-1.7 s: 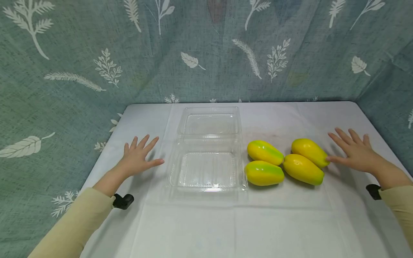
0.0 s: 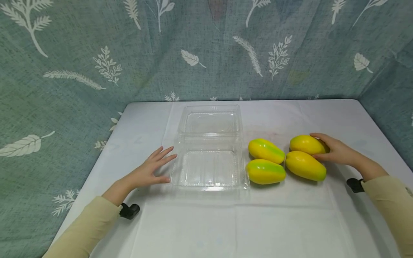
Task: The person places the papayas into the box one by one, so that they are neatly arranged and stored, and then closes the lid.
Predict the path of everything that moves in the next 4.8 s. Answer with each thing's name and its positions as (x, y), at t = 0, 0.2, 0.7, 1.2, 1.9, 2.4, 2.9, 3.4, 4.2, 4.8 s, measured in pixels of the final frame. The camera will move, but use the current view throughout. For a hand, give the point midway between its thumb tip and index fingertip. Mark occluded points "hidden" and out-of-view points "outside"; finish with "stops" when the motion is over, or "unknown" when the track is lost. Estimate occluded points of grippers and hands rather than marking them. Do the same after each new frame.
yellow papaya: (308, 146) (308, 145) (309, 141) (311, 136) (306, 128) (301, 123) (293, 119) (284, 115) (268, 116) (259, 118)
right hand: (301, 144) (301, 143) (302, 139) (304, 133) (299, 125) (295, 121) (287, 117) (279, 114) (262, 115) (253, 117)

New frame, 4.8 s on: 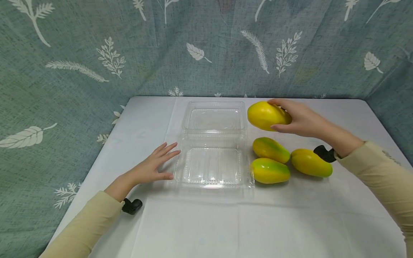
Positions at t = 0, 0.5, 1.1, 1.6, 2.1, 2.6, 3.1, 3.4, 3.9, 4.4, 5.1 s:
yellow papaya: (267, 116) (258, 119) (248, 123) (243, 125) (239, 130) (236, 135) (233, 140) (232, 141) (230, 143) (229, 148) (228, 149)
right hand: (261, 115) (252, 117) (242, 122) (236, 125) (232, 130) (230, 134) (226, 139) (224, 140) (222, 142) (219, 146) (218, 147)

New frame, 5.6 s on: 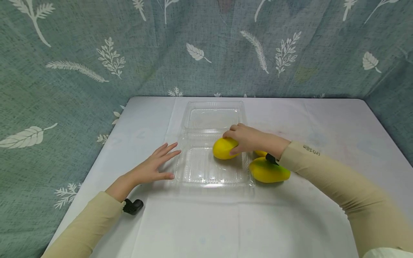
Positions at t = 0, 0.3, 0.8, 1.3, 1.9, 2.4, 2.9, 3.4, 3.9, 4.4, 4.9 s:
right hand: (219, 146) (219, 145) (226, 139) (240, 140) (253, 154) (257, 165) (261, 170) (263, 173) (264, 175) (267, 175) (271, 171)

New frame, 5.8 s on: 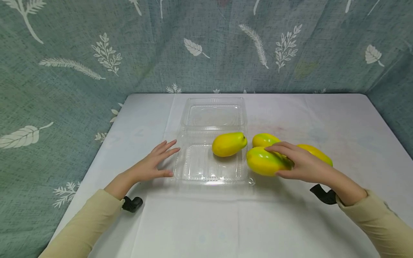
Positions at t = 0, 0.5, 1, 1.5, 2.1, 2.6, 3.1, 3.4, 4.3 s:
yellow-green papaya: (268, 162) (260, 160) (252, 161) (244, 162) (235, 166) (233, 167) stops
right hand: (263, 161) (254, 160) (247, 159) (240, 160) (229, 164) (225, 165) (223, 166) (223, 166) (264, 148)

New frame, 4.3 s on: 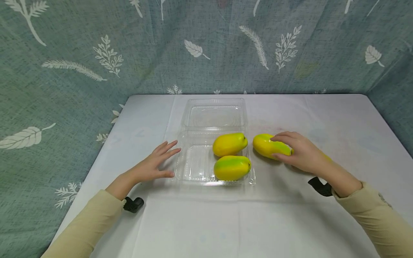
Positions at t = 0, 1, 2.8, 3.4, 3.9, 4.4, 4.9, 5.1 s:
yellow papaya: (312, 158) (312, 158) (313, 158) (314, 154) (316, 148) (313, 143) (312, 138) (312, 136)
right hand: (264, 148) (299, 151) (305, 156) (308, 153) (310, 147) (306, 142) (306, 138) (305, 135)

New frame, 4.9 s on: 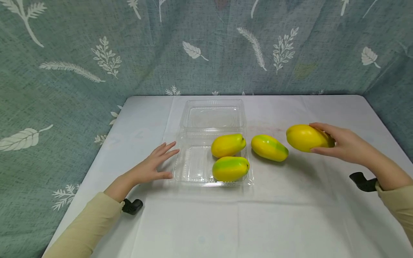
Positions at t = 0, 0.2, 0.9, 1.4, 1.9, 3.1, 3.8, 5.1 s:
yellow papaya: (309, 138) (309, 136) (300, 129) (285, 124) (268, 122) (230, 125) (218, 124) (199, 136)
right hand: (303, 138) (303, 136) (293, 128) (278, 123) (260, 121) (224, 124) (212, 123) (191, 135)

